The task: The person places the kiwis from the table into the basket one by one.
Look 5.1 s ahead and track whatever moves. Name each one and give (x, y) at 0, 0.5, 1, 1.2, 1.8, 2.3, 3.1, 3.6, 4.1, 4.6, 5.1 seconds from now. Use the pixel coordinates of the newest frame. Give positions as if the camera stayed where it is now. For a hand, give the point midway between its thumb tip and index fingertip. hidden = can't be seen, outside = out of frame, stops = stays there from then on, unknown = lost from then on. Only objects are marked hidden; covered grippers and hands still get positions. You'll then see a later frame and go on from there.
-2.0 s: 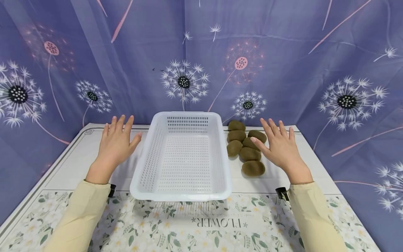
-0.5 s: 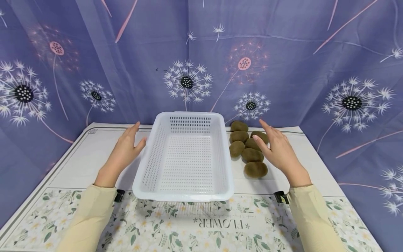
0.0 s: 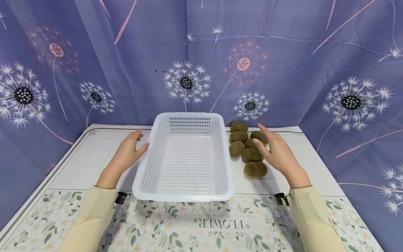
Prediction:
brown kiwi: (256, 169) (256, 169) (256, 169) (256, 169) (256, 169) (256, 169) (254, 170) (254, 169) (252, 162) (247, 146) (229, 132)
left hand: (146, 136) (147, 140) (150, 143) stops
right hand: (259, 132) (257, 135) (257, 141) (256, 144) (253, 156) (253, 163) (255, 170) (254, 170) (253, 162) (249, 145) (231, 131)

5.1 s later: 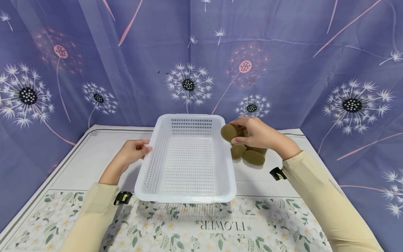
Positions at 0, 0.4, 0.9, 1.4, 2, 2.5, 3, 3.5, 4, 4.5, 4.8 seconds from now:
brown kiwi: (232, 133) (213, 127) (189, 130) (171, 145) (166, 169) (168, 182) (168, 183) (168, 184) stops
right hand: (233, 133) (214, 126) (189, 130) (170, 146) (165, 171) (167, 181) (168, 183) (166, 181) (163, 175) (168, 158) (177, 149)

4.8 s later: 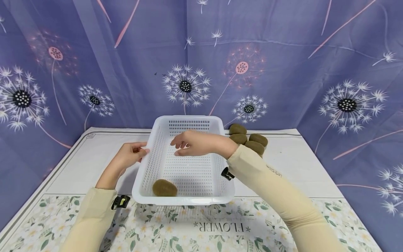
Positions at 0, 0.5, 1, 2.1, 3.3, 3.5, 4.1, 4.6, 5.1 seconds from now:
brown kiwi: (251, 158) (251, 158) (251, 158) (251, 158) (250, 157) (250, 156) (247, 142) (233, 129) (209, 124)
right hand: (175, 151) (201, 140) (230, 141) (251, 154) (251, 157) (251, 156) (249, 141) (233, 129) (210, 122)

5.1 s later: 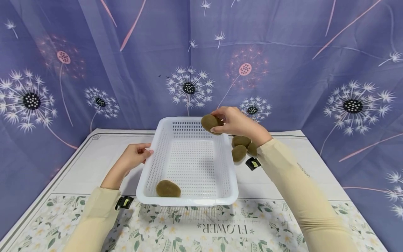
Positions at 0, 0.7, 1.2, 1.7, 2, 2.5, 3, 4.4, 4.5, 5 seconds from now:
brown kiwi: (212, 125) (187, 130) (176, 145) (176, 163) (176, 169) (176, 171) (176, 171) (174, 175) stops
right hand: (213, 124) (188, 131) (177, 147) (178, 165) (178, 170) (176, 169) (175, 167) (203, 128) (211, 127) (242, 132)

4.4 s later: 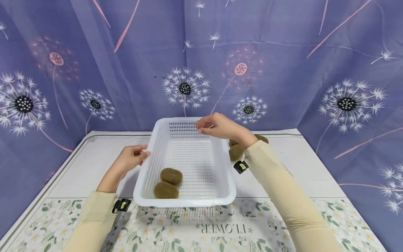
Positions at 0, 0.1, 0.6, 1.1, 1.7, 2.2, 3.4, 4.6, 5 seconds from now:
brown kiwi: (255, 149) (255, 149) (255, 149) (255, 149) (253, 148) (253, 149) (244, 135) (191, 121) (179, 136)
right hand: (200, 129) (207, 127) (239, 132) (253, 141) (255, 144) (254, 147) (246, 132) (193, 121) (180, 137)

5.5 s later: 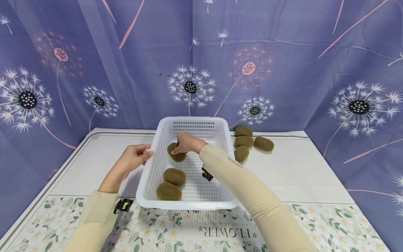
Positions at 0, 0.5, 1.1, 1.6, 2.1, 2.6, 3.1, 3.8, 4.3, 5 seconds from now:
right hand: (178, 152) (175, 153) (178, 151) (179, 145) (189, 117) (227, 110) (256, 121) (267, 135) (266, 141) (268, 137)

